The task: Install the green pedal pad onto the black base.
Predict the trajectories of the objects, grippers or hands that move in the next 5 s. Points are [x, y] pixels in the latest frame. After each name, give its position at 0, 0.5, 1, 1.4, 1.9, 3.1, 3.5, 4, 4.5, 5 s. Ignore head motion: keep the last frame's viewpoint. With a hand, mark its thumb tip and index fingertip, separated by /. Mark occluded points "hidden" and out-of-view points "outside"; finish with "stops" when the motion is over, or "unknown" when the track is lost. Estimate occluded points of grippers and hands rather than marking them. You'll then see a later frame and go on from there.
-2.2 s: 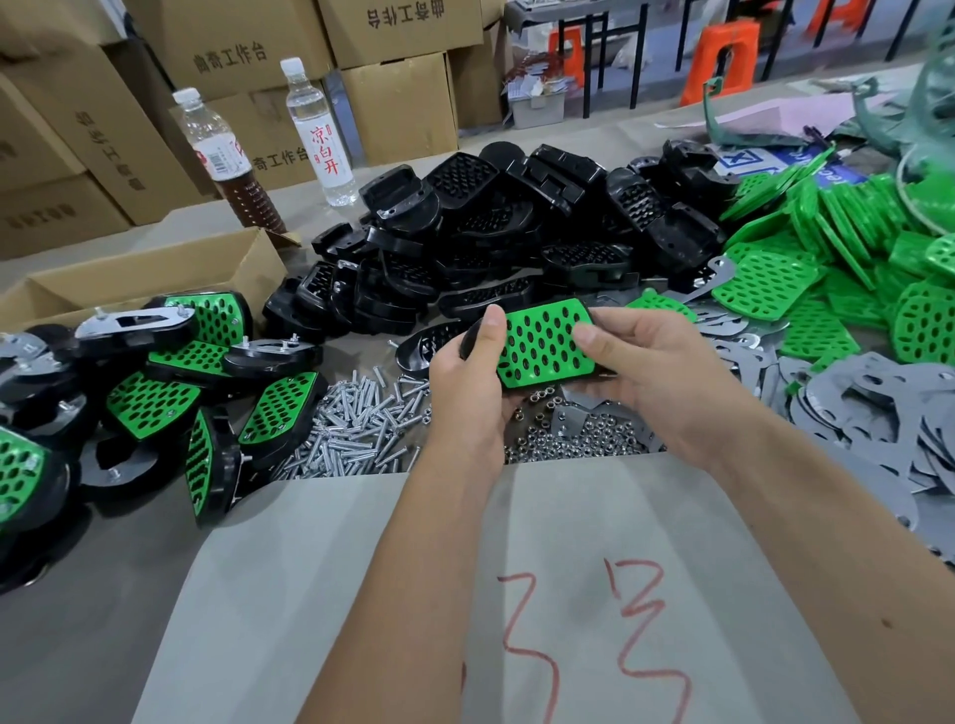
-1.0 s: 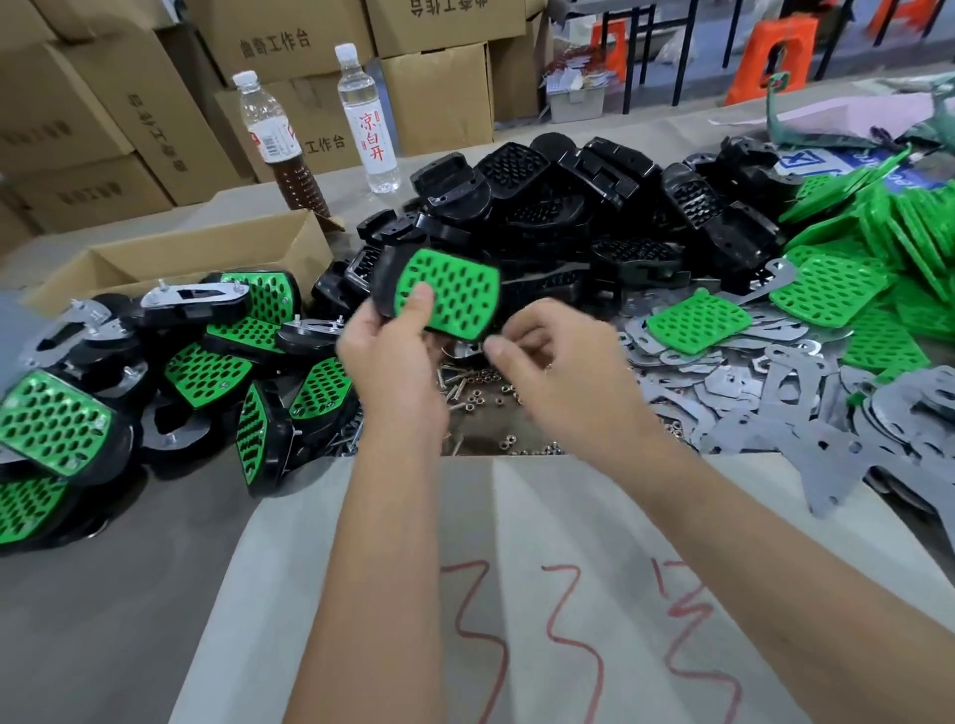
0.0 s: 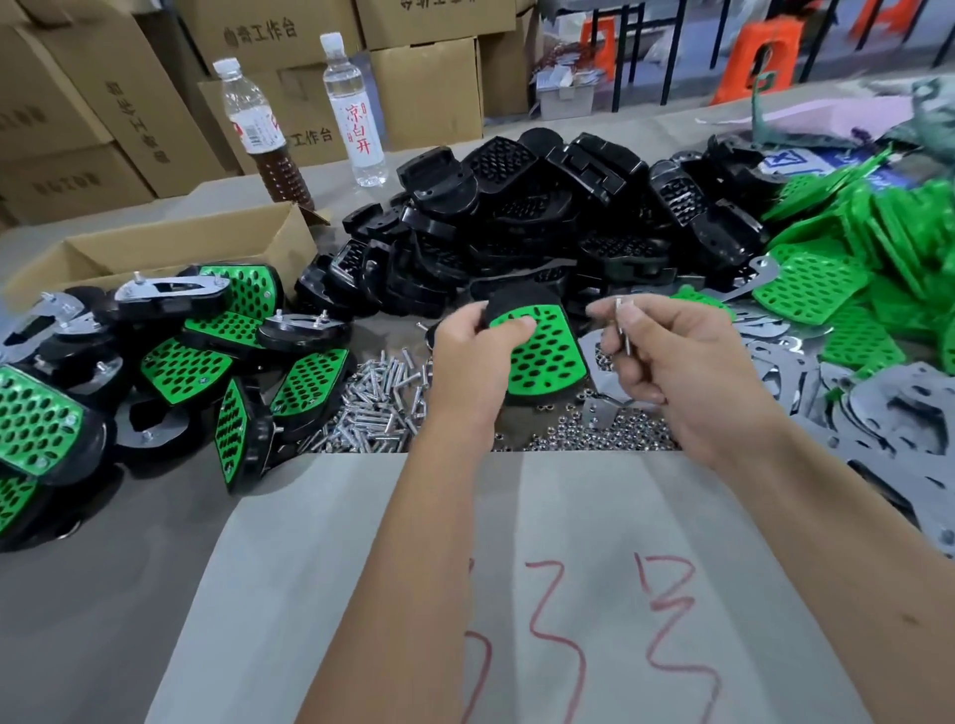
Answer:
black pedal base with green pad: [534, 343] [560, 358] [573, 364] [553, 362] [536, 360] [559, 337] [564, 334] [554, 332] [555, 315] [568, 314]
silver screw: [622, 327] [614, 321] [591, 326] hidden hidden hidden hidden hidden hidden hidden
left hand: [528, 330]/[534, 319] [553, 341]/[562, 324] [569, 344]/[571, 328] [577, 306]/[557, 330] [537, 316]/[533, 324] [545, 317]/[525, 322] [554, 321]/[533, 319] [539, 319]/[526, 322] [538, 315]/[516, 321] [593, 334]/[533, 294]
right hand: [621, 311]/[593, 316] [616, 307]/[619, 323] [600, 318]/[598, 320] [585, 330]/[586, 353] [600, 315]/[601, 328] [595, 338]/[607, 359] [603, 334]/[611, 357] [590, 327]/[602, 351] [605, 308]/[583, 328] [619, 303]/[591, 319]

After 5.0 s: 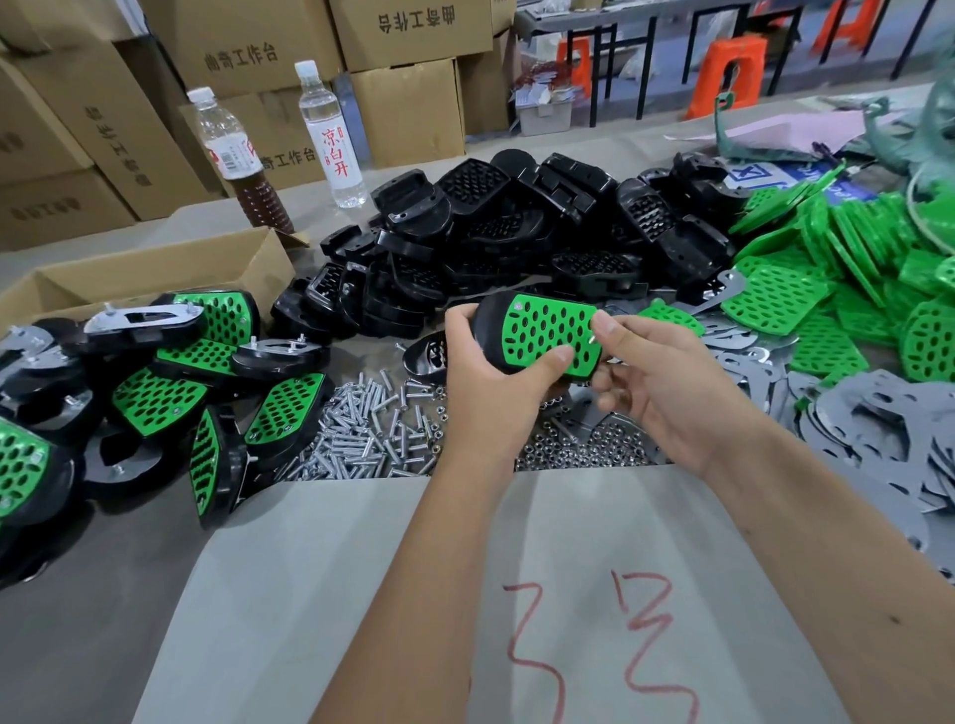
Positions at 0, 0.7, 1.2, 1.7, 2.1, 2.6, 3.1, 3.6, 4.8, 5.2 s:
black pedal base with green pad: [540, 333] [543, 334] [560, 324] [497, 308] [516, 320] [543, 323] [551, 320] [542, 326] [568, 339] [570, 317]
left hand: [566, 351]/[505, 314] [572, 353]/[508, 314] [534, 350]/[521, 328] [508, 342]/[505, 316] [514, 342]/[516, 323] [528, 347]/[535, 319] [540, 347]/[542, 316] [530, 349]/[539, 328] [551, 361]/[545, 319] [517, 322]/[542, 338]
right hand: [588, 321]/[564, 336] [579, 335]/[576, 342] [612, 311]/[607, 308] [540, 425]/[569, 428] [568, 337]/[575, 358] [573, 340]/[556, 346] [567, 336]/[573, 339] [556, 345]/[564, 360] [616, 317]/[604, 330] [591, 327]/[592, 306]

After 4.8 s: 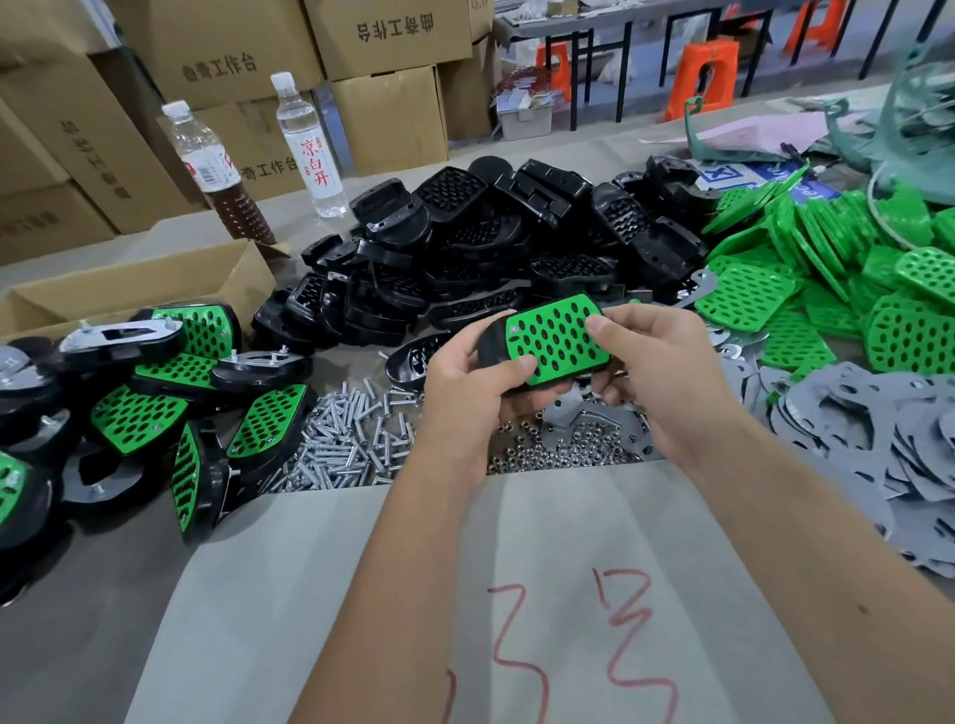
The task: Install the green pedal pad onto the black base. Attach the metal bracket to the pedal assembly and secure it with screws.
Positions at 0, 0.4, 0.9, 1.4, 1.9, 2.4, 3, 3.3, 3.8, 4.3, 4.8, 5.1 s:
black pedal base with green pad: [546, 342] [547, 320] [478, 343] [528, 355] [537, 360] [543, 366] [577, 352] [716, 360] [696, 350] [685, 352] [657, 349] [592, 358]
curved metal bracket: hidden hidden hidden hidden hidden hidden hidden hidden hidden [760, 457] [824, 407] [632, 352]
flat grey metal bracket: hidden hidden hidden hidden hidden hidden hidden [823, 397] [844, 322] hidden hidden hidden
left hand: [530, 364]/[523, 323] [496, 327]/[521, 342] [482, 357]/[486, 340] [516, 363]/[529, 341] [540, 357]/[538, 339] [545, 363]/[540, 346] [582, 350]/[580, 325] [717, 359]/[716, 333] [700, 346]/[696, 321] [687, 344]/[682, 325] [659, 344]/[658, 327] [589, 359]/[583, 352]
right hand: [592, 319]/[581, 332] [567, 330]/[567, 309] [525, 378]/[507, 362] [588, 300]/[547, 331] [560, 322]/[561, 312] [565, 332]/[572, 322] [622, 306]/[629, 332] [828, 393]/[877, 371] [859, 285]/[878, 284] [766, 488]/[768, 439] [792, 351]/[802, 352] [614, 312]/[621, 316]

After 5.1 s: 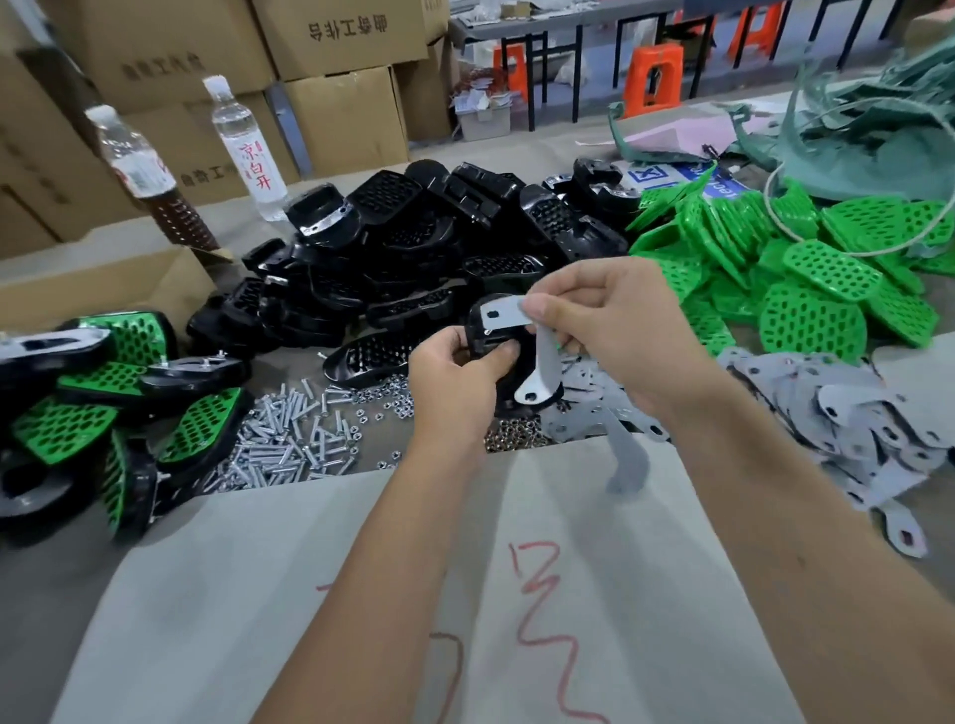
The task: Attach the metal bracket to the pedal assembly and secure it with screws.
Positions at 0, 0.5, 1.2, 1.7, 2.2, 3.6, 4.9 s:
black pedal base with green pad: [513, 351] [468, 358] [464, 357] [467, 357] [482, 362] [496, 350] [474, 334]
curved metal bracket: [542, 343] [487, 362] [487, 359] [486, 358] [501, 363] [513, 344] [494, 327]
left hand: [512, 351]/[504, 345] [471, 351]/[459, 344] [469, 349]/[456, 343] [468, 348]/[457, 342] [488, 357]/[465, 350] [511, 358]/[499, 329] [486, 330]/[478, 312]
right hand: [524, 307]/[530, 310] [475, 325]/[488, 325] [486, 341]/[494, 340] [480, 348]/[502, 339] [495, 347]/[535, 347] [512, 310]/[532, 318] [499, 329]/[521, 311]

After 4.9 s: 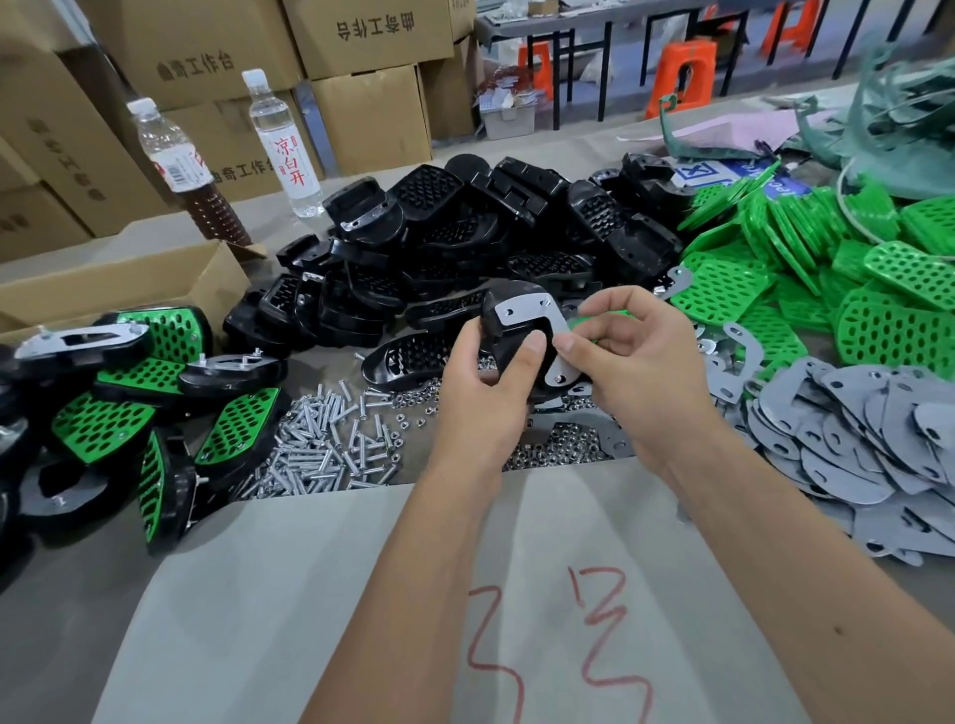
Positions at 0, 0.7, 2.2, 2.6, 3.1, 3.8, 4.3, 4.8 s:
black pedal base with green pad: [528, 337] [522, 334] [531, 344] [535, 351] [514, 340] [505, 346] [497, 336] [506, 331]
curved metal bracket: [551, 330] [544, 327] [552, 344] [554, 350] [538, 331] [531, 336] [517, 320] [528, 314]
curved metal bracket: [594, 427] [594, 427] [594, 427] [594, 427] [594, 427] [593, 285] [492, 335] [493, 340]
left hand: [543, 333]/[533, 314] [512, 305]/[522, 304] [515, 328]/[514, 343] [517, 332]/[517, 348] [498, 331]/[500, 342] [490, 326]/[485, 355] [494, 327]/[485, 353] [501, 335]/[501, 339]
right hand: [556, 333]/[581, 313] [544, 334]/[568, 307] [546, 331]/[530, 328] [552, 326]/[546, 344] [564, 416]/[578, 406] [613, 298]/[594, 310] [525, 362]/[505, 326] [525, 372]/[514, 337]

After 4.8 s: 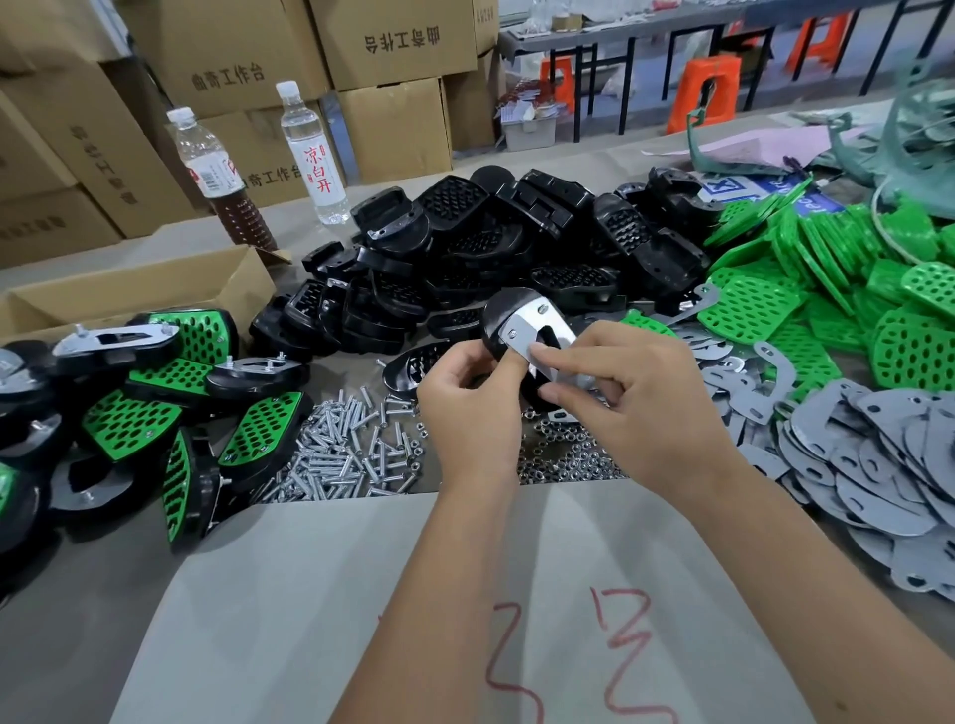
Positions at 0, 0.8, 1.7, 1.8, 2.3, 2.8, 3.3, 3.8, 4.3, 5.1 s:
black pedal base with green pad: [531, 343] [534, 350] [531, 351] [529, 352] [522, 355] [500, 356] [477, 354] [537, 391] [537, 381] [533, 375]
curved metal bracket: [554, 327] [556, 332] [555, 336] [553, 337] [547, 346] [525, 347] [503, 348] [561, 388] [561, 379] [557, 378]
curved metal bracket: [533, 355] [531, 367] [526, 371] [525, 371] [515, 381] [493, 384] [472, 382] [513, 412] stops
left hand: [526, 347]/[526, 351] [519, 337]/[516, 351] [522, 341]/[511, 355] [521, 341]/[510, 354] [518, 353]/[497, 360] [496, 351]/[481, 356] [474, 347]/[460, 350] [534, 371]/[517, 381] [531, 365]/[523, 369] [552, 356]/[523, 353]
right hand: [549, 385]/[539, 349] [582, 348]/[576, 337] [572, 365]/[545, 353] [575, 364]/[544, 355] [651, 332]/[643, 321] [564, 395]/[570, 356] [526, 432]/[532, 430] [572, 356]/[574, 336] [594, 330]/[606, 308] [548, 362]/[553, 371]

